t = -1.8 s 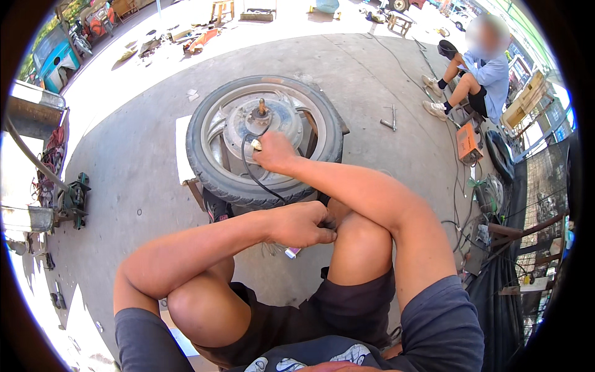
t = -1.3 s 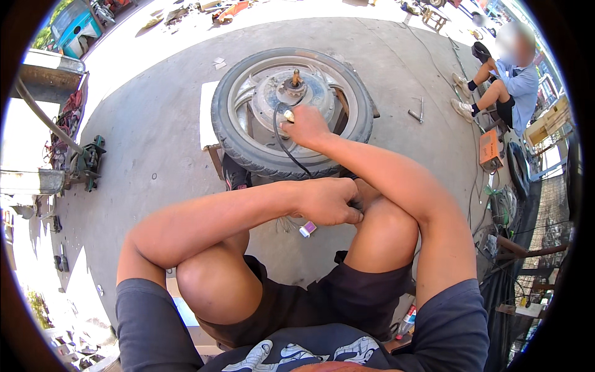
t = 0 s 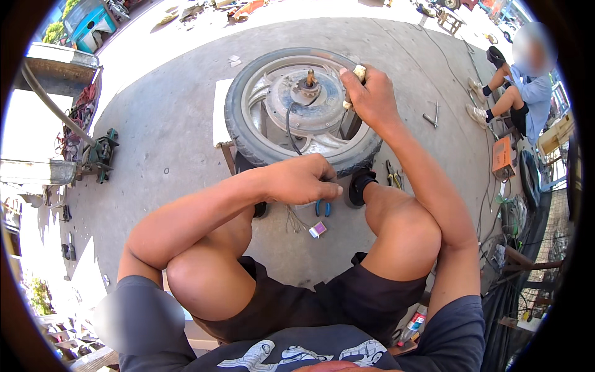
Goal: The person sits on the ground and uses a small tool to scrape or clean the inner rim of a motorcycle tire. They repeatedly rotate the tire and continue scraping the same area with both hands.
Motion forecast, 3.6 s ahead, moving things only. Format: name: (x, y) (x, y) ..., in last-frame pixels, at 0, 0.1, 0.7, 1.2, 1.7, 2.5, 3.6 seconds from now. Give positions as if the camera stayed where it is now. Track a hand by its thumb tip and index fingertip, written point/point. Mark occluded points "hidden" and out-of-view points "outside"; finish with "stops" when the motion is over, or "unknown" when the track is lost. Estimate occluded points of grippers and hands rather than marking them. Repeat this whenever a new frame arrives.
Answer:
screwdriver with cream-yellow handle: (351, 96) (355, 103) (367, 90) (291, 102) (303, 99) (302, 100) (297, 102)
black hub motor cable: (297, 149) (297, 149) (328, 141) hidden hidden hidden hidden
left hand: (339, 194)/(323, 200) (325, 185)/(308, 195) (345, 155)/(335, 173) (393, 166)/(400, 159) (382, 183)/(388, 166) (383, 190)/(387, 172) (382, 198)/(373, 191)
right hand: (341, 70)/(350, 85) (347, 76)/(356, 92) (365, 59)/(371, 77) (283, 94)/(299, 91) (296, 94)/(311, 85) (295, 96)/(309, 89) (290, 100)/(310, 96)

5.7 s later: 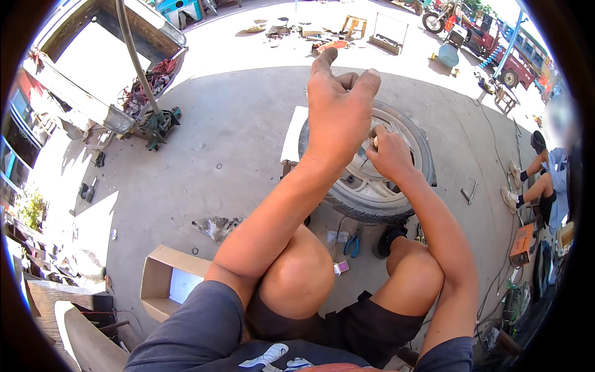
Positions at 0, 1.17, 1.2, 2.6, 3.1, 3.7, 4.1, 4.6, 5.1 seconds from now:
screwdriver with cream-yellow handle: (374, 145) (363, 149) (363, 154) hidden hidden hidden hidden hidden hidden
left hand: (368, 76)/(330, 58) (397, 108)/(371, 71) (400, 118)/(376, 81) (399, 153)/(387, 131) (399, 149)/(387, 130) (424, 180)/(421, 156) (482, 210)/(497, 159) (501, 200)/(509, 152) (446, 216)/(450, 189)
right hand: (370, 148)/(377, 138) (366, 140)/(368, 134) (365, 139)/(367, 133) (363, 142)/(367, 140) (360, 142)/(362, 134) (357, 148)/(365, 139) (357, 150)/(364, 141) (363, 148)/(368, 138) (363, 147)/(366, 137)

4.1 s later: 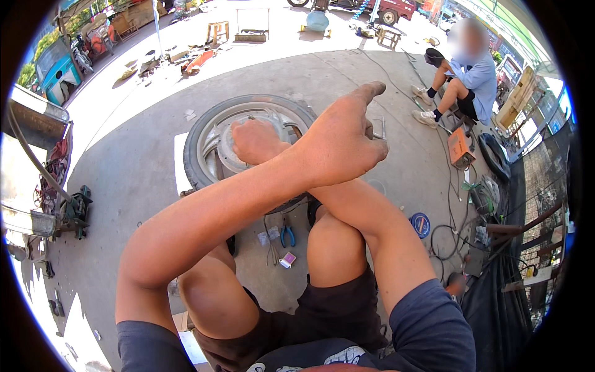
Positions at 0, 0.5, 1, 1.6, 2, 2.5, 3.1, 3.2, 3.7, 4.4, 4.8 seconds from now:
left hand: (375, 146)/(371, 89) (392, 126)/(382, 75) (341, 171)/(336, 143) (353, 176)/(355, 155) (358, 175)/(360, 157) (357, 179)/(356, 165) (349, 179)/(350, 168) stops
right hand: (239, 151)/(243, 139) (242, 147)/(243, 135) (243, 145)/(242, 135) (243, 136)/(247, 127) (240, 137)/(249, 130) (243, 144)/(247, 137) (241, 144)/(245, 139) (241, 144)/(245, 140) (245, 143)/(242, 138) (241, 145)/(244, 138) (241, 146)/(244, 144)

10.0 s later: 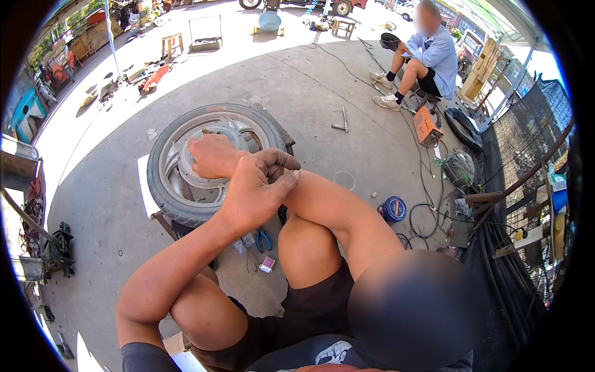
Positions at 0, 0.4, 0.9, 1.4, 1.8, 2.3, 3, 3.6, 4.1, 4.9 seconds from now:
screwdriver with cream-yellow handle: hidden hidden hidden hidden hidden hidden hidden (192, 154) (192, 155) (227, 116)
left hand: (295, 174)/(295, 171) (295, 173)/(294, 172) (294, 172)/(293, 170) (296, 173)/(295, 171) (295, 172)/(294, 170) (293, 171)/(291, 168) (294, 171)/(292, 167) (291, 174)/(291, 170) (291, 172)/(291, 168) (194, 139)/(203, 139)
right hand: (197, 164)/(203, 152) (199, 167)/(205, 153) (196, 169)/(203, 154) (197, 169)/(204, 153) (198, 169)/(205, 152) (193, 170)/(200, 153) (189, 169)/(198, 151) (190, 168)/(197, 152) (191, 166)/(198, 157) (215, 117)/(224, 126)

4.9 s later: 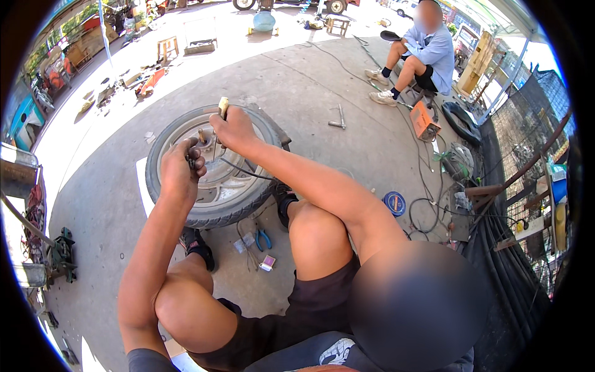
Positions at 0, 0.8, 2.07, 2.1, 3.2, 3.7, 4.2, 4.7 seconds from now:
screwdriver with cream-yellow handle: (221, 116) (207, 129) (201, 148) (201, 148) (205, 130) (205, 129) stops
left hand: (189, 140)/(198, 140) (195, 141)/(212, 145) (185, 143)/(209, 147) (185, 143)/(209, 147) (197, 141)/(204, 148) (199, 139)/(202, 146) (193, 137)/(199, 144) (197, 136)/(200, 140)
right hand: (210, 118)/(219, 126) (207, 142)/(214, 142) (208, 165)/(215, 157) (209, 165)/(215, 158) (202, 142)/(208, 149) (201, 140)/(209, 147) (198, 140)/(206, 146) (198, 134)/(203, 143)

